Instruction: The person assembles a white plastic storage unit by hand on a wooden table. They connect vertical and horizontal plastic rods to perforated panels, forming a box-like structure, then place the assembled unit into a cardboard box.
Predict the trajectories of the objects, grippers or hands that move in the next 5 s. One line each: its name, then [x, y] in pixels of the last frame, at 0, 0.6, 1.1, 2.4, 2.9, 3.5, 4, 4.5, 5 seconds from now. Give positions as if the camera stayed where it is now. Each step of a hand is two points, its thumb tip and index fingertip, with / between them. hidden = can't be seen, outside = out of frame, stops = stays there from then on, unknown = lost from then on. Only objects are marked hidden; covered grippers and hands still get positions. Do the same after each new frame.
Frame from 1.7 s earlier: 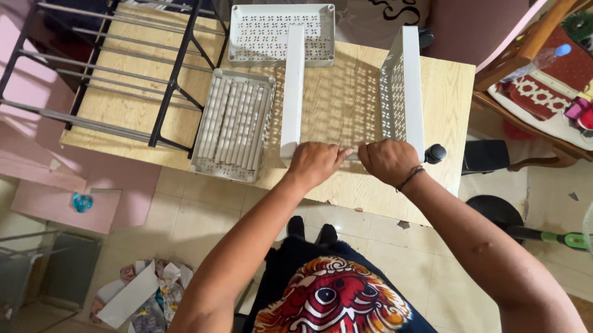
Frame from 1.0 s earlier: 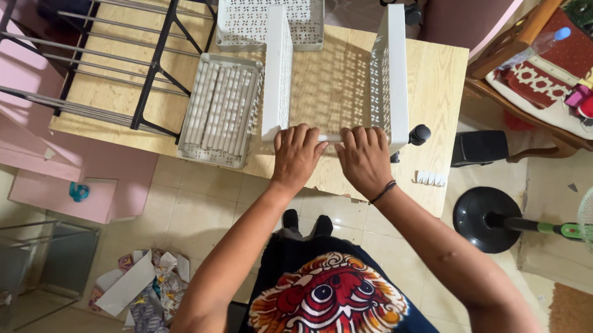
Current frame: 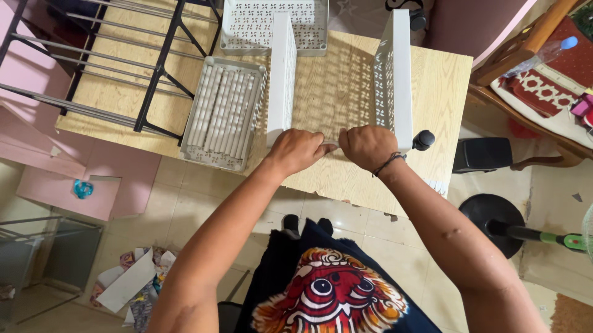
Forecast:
left hand: [335, 148]/[313, 148] [333, 149]/[322, 140] [335, 152]/[316, 150] [335, 147]/[316, 149] [336, 144]/[315, 149] [331, 151]/[321, 144] stops
right hand: [348, 135]/[355, 140] [348, 149]/[354, 138] [347, 140]/[360, 147] [347, 137]/[356, 148] [348, 134]/[358, 141] [346, 152]/[354, 143] [351, 138]/[362, 142] [349, 144]/[362, 144] [350, 148]/[362, 145]

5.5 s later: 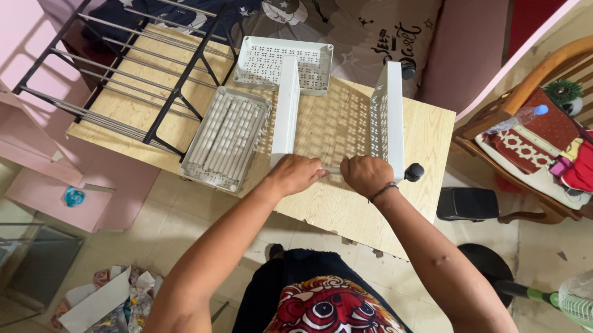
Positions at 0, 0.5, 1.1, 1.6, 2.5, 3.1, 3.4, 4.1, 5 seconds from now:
white perforated tray: [286, 111] [287, 110] [286, 111] [286, 111] [285, 114] [284, 115] [284, 116] [282, 119] [287, 125]
left hand: [327, 173]/[313, 173] [325, 172]/[315, 167] [328, 172]/[316, 167] [329, 171]/[315, 167] [328, 171]/[314, 171] [324, 170]/[317, 164] [326, 172]/[316, 167] [327, 170]/[312, 172] [363, 182]/[360, 170]
right hand: [350, 163]/[355, 166] [346, 161]/[353, 164] [335, 175]/[346, 165] [338, 161]/[348, 173] [347, 170]/[346, 163] [341, 174]/[350, 165] [339, 171]/[350, 166] [336, 171]/[351, 178] [379, 172]/[390, 134]

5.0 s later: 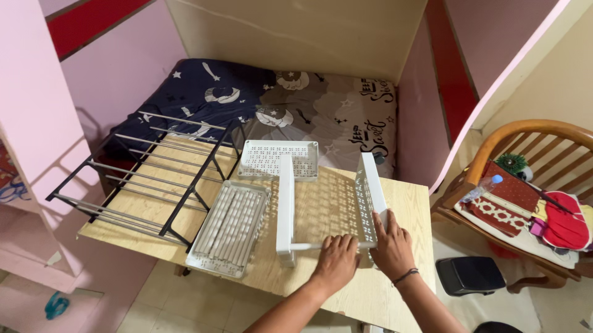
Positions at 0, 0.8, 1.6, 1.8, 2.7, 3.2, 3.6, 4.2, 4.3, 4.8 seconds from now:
white perforated tray: [285, 207] [284, 201] [284, 208] [284, 206] [284, 205] [283, 205] [283, 202] [280, 204] [279, 204] [272, 201]
left hand: [358, 254]/[354, 243] [366, 244]/[351, 256] [373, 248]/[362, 248] [369, 250]/[358, 251] [362, 249]/[356, 245] [366, 251]/[355, 249] [368, 248]/[347, 256] [369, 251]/[360, 248] [369, 251]/[358, 251] [356, 254]/[348, 252]

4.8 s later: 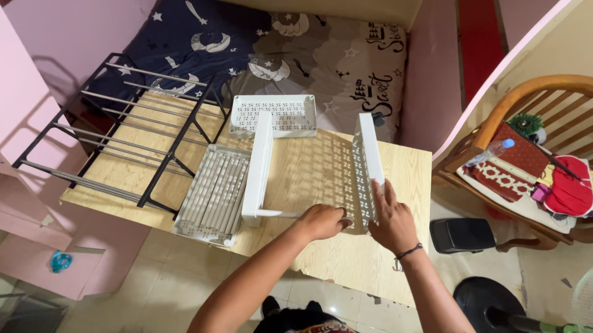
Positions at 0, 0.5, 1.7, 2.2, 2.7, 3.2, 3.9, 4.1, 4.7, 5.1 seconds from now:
white perforated tray with caster wheels: [367, 168] [388, 170] [387, 184] [391, 179] stops
white perforated tray: [258, 166] [258, 165] [260, 163] [259, 162] [259, 152] [270, 148] stops
white plastic rod: [298, 215] [303, 214] [304, 210] [304, 209] [319, 207] [311, 214] stops
left hand: [348, 223]/[339, 220] [345, 221]/[342, 219] [345, 215]/[350, 208] [335, 211]/[344, 200] [286, 186]/[272, 167] [271, 176]/[255, 156] stops
right hand: [374, 221]/[377, 179] [411, 211]/[422, 180] [409, 227]/[422, 208] [360, 220]/[362, 198] [336, 213]/[334, 204] [295, 216]/[304, 212] [289, 212]/[292, 208] [281, 216]/[285, 207] [279, 208]/[282, 212] [272, 213]/[275, 205]

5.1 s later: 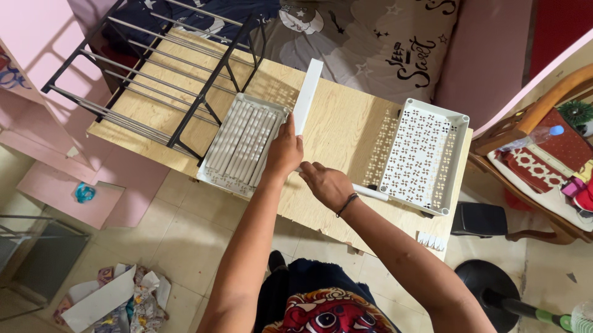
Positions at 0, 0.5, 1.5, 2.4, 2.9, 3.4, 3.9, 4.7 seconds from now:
white perforated tray: [304, 111] [303, 111] [300, 112] [318, 152] [308, 161] [309, 155] stops
white plastic rod: [341, 184] [340, 181] [339, 186] [379, 228] [367, 217] [329, 179] [261, 152] [262, 137]
left hand: [300, 137]/[287, 112] [300, 137]/[286, 112] [297, 135]/[285, 113] [334, 184]/[329, 179] [328, 194]/[324, 190] [312, 211]/[307, 195] [253, 185]/[251, 160] [253, 173]/[251, 154]
right hand: [301, 176]/[304, 167] [300, 168]/[304, 171] [306, 167]/[306, 187] [372, 203]/[367, 197] [370, 195]/[370, 187] [333, 169]/[341, 162] [258, 157]/[267, 133] [259, 157]/[265, 140]

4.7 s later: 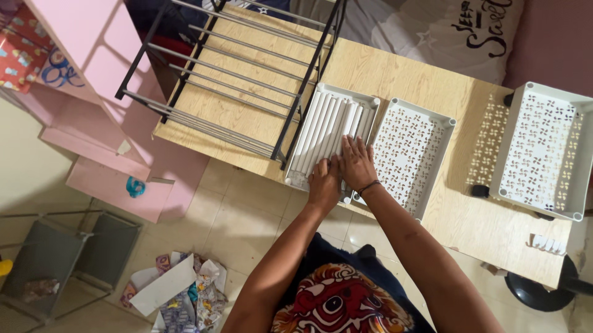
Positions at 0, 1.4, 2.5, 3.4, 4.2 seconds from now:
white perforated tray: [406, 159] [419, 136] [406, 85] [399, 126] [409, 96]
white perforated tray: hidden hidden [356, 97] [356, 97] [373, 106]
left hand: [338, 177]/[335, 156] [398, 144]/[388, 120] [384, 102]/[362, 74] [368, 121]/[344, 105] [388, 90]/[386, 92]
right hand: [340, 157]/[346, 136] [420, 127]/[427, 104] [431, 101]/[440, 81] [467, 143]/[453, 148] [489, 81]/[489, 69]

